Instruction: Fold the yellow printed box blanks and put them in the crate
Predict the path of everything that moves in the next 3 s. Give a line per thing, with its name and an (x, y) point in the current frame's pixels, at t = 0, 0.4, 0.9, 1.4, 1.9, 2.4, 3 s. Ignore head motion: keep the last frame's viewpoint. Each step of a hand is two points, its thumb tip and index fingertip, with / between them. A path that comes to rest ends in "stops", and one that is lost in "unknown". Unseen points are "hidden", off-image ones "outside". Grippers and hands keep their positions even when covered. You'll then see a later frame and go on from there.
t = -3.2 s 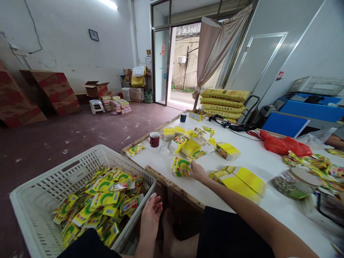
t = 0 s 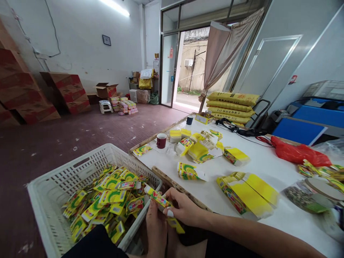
yellow printed box blank: (160, 201) (160, 201) (163, 202) (163, 202) (167, 208) (171, 206) (169, 202)
right hand: (166, 214)/(166, 203) (169, 209)/(168, 205) (172, 206)/(172, 205) (172, 204)/(169, 201) (172, 208)/(166, 201) (164, 202)/(162, 206) (178, 203)/(167, 194)

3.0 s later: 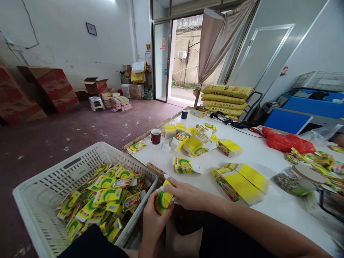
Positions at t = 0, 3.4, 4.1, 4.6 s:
yellow printed box blank: (185, 166) (178, 162) (177, 159) (175, 168)
left hand: (171, 203)/(161, 192) (122, 189)/(120, 186) (167, 152)/(178, 151) unknown
right hand: (174, 198)/(162, 190) (182, 172)/(186, 168) (181, 171)/(183, 166) (181, 178)/(181, 172)

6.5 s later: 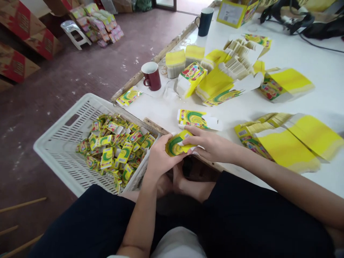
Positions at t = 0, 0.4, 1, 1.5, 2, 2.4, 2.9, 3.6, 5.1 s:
yellow printed box blank: (180, 143) (137, 131) hidden hidden hidden hidden hidden hidden hidden
yellow printed box blank: (195, 120) (195, 120) (192, 119) (164, 143) (157, 151) (175, 133) (179, 140) (180, 143) hidden
yellow printed box blank: hidden hidden hidden (194, 119) (194, 119) (194, 119) (194, 119) (194, 119) (186, 119)
left hand: (189, 152)/(176, 136) (140, 136)/(146, 129) (159, 133)/(161, 133) (156, 137)/(166, 130) (133, 148)/(160, 141) (161, 138)/(153, 130) (190, 151)/(173, 134) (183, 150)/(171, 135) (164, 136)/(171, 133)
right hand: (189, 148)/(181, 146) (198, 128)/(200, 117) (203, 127)/(204, 122) (186, 153)/(186, 149) (172, 167)/(172, 155) (194, 134)/(185, 134) (183, 140)/(179, 121) (189, 143)/(172, 131) (197, 130)/(199, 123)

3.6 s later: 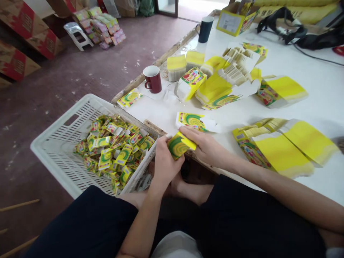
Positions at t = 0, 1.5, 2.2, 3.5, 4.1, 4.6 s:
yellow printed box blank: (193, 122) (186, 122) (152, 144) (179, 149) (179, 150) hidden
left hand: (183, 152)/(171, 137) (164, 137)/(171, 135) unknown
right hand: (188, 146)/(172, 133) (196, 133)/(199, 126) (167, 156)/(165, 146) (182, 155)/(164, 140) (184, 158)/(179, 154) (202, 128)/(204, 123)

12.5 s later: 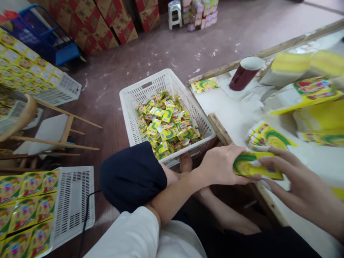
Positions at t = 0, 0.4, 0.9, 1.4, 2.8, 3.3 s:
yellow printed box blank: (258, 166) (172, 119) hidden hidden hidden hidden
yellow printed box blank: (271, 138) (271, 138) (271, 141) (238, 146) (233, 150) (245, 158)
left hand: (257, 180)/(248, 155) (187, 119)/(211, 123) (230, 141)/(236, 144) (234, 147)/(239, 143) (225, 145)/(235, 141) (244, 148)/(241, 146)
right hand: (259, 175)/(255, 164) (291, 152)/(293, 147) (279, 156)/(288, 154) (254, 165)/(266, 157) (236, 166)/(243, 155) (255, 162)/(253, 160)

